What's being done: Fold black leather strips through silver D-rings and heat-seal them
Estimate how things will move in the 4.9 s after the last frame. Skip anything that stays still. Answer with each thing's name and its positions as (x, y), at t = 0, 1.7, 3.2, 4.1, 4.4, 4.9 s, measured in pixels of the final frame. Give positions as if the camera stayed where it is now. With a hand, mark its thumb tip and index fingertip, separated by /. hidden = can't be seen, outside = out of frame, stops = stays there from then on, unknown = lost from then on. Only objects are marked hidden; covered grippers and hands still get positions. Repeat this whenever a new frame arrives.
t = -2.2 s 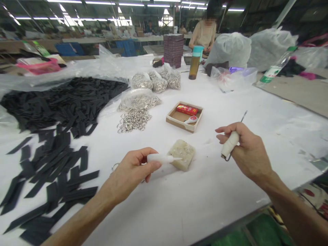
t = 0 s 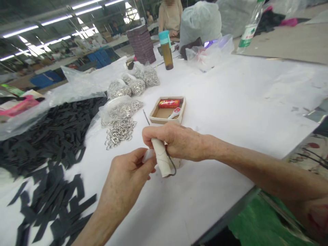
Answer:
awl with white wrapped handle: (160, 152) (171, 151) (177, 153) (179, 150) (179, 148) (180, 152)
small white glue bottle: (149, 156) (153, 153) (159, 149) (155, 150) (156, 149) (161, 149)
left hand: (157, 157)/(154, 168) (157, 157)/(155, 170) (157, 157)/(161, 165) (157, 156)/(152, 169) (157, 155)/(153, 167) (160, 155)/(159, 167)
right hand: (159, 151)/(155, 150) (159, 154)/(159, 150) (161, 153)/(168, 150) (161, 152)/(170, 146) (162, 150)/(172, 145) (164, 151)/(170, 148)

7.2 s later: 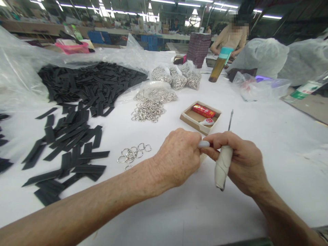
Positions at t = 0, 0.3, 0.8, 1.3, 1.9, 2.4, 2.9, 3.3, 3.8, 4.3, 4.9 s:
awl with white wrapped handle: (224, 163) (228, 161) (225, 165) (225, 166) (227, 165) (226, 166) (223, 168) (223, 169) (225, 168) (224, 170) (222, 170)
right hand: (205, 150)/(214, 154) (206, 149)/(216, 151) (206, 153)/(217, 157) (206, 151)/(217, 157) (206, 150)/(218, 155) (206, 152)/(216, 157) (206, 153)/(215, 159) (207, 154)/(215, 161) (205, 152)/(216, 157) (204, 153)/(215, 160) (204, 154)/(214, 162)

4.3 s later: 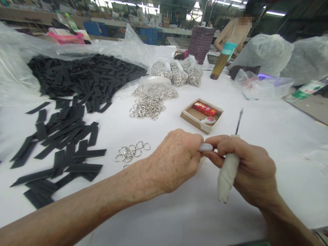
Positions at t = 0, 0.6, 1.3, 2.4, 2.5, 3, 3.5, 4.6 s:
awl with white wrapped handle: (229, 172) (227, 173) (225, 172) (266, 144) (264, 146) (228, 158) (229, 165) (232, 170)
small white glue bottle: (206, 148) (204, 148) (201, 148) (166, 139) (166, 142) (200, 139) (210, 144) (211, 146)
left hand: (197, 151)/(196, 160) (193, 153)/(196, 161) (194, 151)/(194, 161) (162, 139)/(162, 143) (165, 141)/(163, 148) (198, 145)/(200, 151) (200, 149)/(197, 158) (199, 150)/(197, 159)
right hand: (207, 154)/(219, 161) (207, 155)/(218, 163) (204, 154)/(216, 161) (230, 131)/(247, 133) (230, 133)/(246, 134) (206, 145)/(217, 147) (214, 153)/(215, 156) (215, 156)/(222, 163)

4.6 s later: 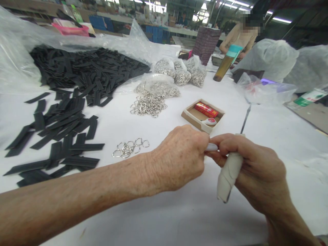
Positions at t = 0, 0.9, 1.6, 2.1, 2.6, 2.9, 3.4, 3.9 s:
awl with white wrapped handle: (231, 172) (230, 171) (257, 154) (271, 151) (315, 185) (251, 197) (225, 180) (233, 176)
small white glue bottle: (211, 147) (209, 147) (183, 138) (174, 133) (183, 125) (191, 136) (195, 140) (194, 141)
left hand: (199, 150)/(196, 159) (198, 150)/(197, 158) (186, 139)/(186, 146) (181, 139)/(175, 142) (183, 133)/(185, 132) (191, 143)/(196, 141) (199, 146)/(201, 140) (198, 148)/(205, 140)
right hand: (214, 157)/(222, 164) (211, 156)/(218, 161) (227, 138)/(244, 140) (241, 138)/(257, 140) (254, 150)/(281, 157) (217, 168)/(234, 174) (203, 151)/(219, 161) (209, 148)/(223, 157)

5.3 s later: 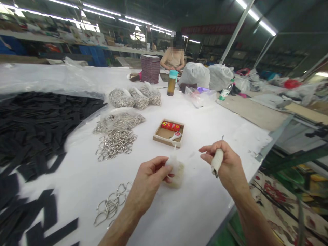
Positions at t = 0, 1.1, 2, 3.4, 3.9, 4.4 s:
awl with white wrapped handle: (217, 160) (207, 155) (183, 157) (181, 154) (175, 155) (176, 125)
small white glue bottle: (173, 162) (167, 165) (164, 162) (161, 159) (161, 155) (168, 134)
left hand: (173, 165)/(179, 162) (168, 168)/(170, 165) (162, 168)/(168, 164) (160, 166)/(165, 162) (160, 163)/(164, 161) (153, 161)/(154, 156)
right hand: (202, 154)/(211, 155) (197, 148)/(200, 151) (172, 151)/(177, 152) (167, 152)/(174, 151) (162, 156)/(168, 151) (170, 129)/(174, 125)

